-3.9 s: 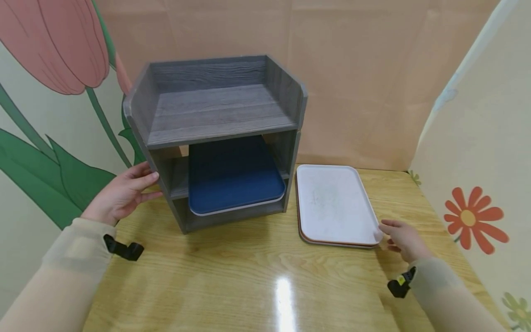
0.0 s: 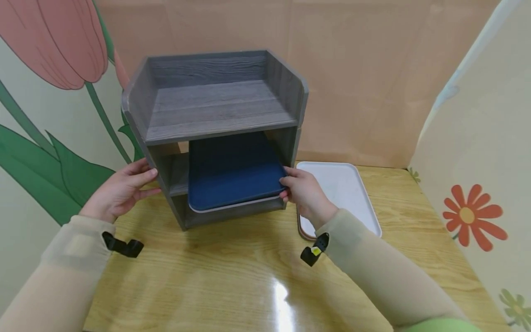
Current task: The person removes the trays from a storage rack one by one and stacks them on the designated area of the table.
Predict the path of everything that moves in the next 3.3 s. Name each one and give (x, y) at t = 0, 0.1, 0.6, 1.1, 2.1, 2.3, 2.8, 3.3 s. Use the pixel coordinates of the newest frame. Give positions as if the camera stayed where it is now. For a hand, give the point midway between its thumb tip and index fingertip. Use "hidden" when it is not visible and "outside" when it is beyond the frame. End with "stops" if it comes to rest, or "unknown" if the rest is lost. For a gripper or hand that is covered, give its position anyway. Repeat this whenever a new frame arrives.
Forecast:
dark blue tray: (235, 167) (235, 167) (236, 167) (238, 174) (265, 194) (271, 200) (289, 208) hidden
right hand: (291, 172) (291, 172) (295, 171) (307, 175) (341, 189) (350, 191) (370, 195) unknown

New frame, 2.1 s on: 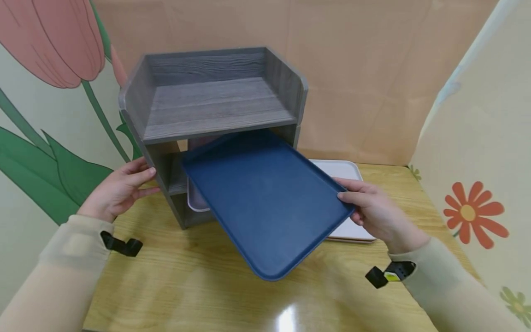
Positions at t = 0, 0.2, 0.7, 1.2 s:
dark blue tray: (265, 193) (271, 199) (289, 207) hidden
right hand: (342, 187) (350, 190) (371, 193) unknown

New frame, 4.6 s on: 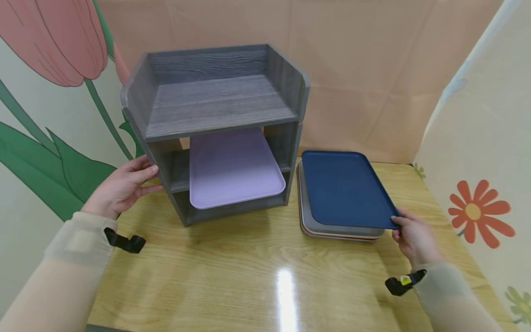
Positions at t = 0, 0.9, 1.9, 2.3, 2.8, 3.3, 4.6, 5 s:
dark blue tray: (345, 188) (339, 191) (338, 193) (338, 193) (338, 195) (334, 193) stops
right hand: (402, 211) (394, 214) (392, 219) (392, 220) (392, 221) (394, 205) (298, 177) (288, 176)

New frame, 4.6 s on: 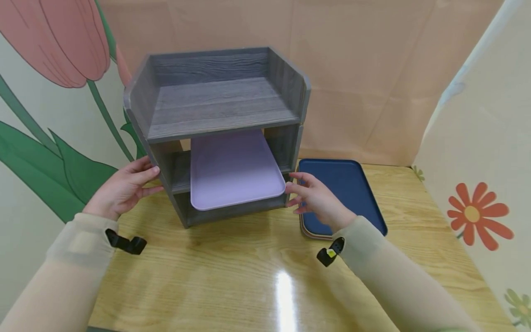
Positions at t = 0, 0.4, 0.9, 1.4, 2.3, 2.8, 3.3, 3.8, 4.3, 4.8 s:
lavender tray: (236, 167) (235, 167) (235, 168) (235, 168) (234, 173) (239, 183) (248, 193) (258, 200) (271, 204) hidden
right hand: (298, 178) (289, 178) (287, 177) (287, 177) (292, 177) (304, 181) (317, 188) (331, 188) (344, 187) unknown

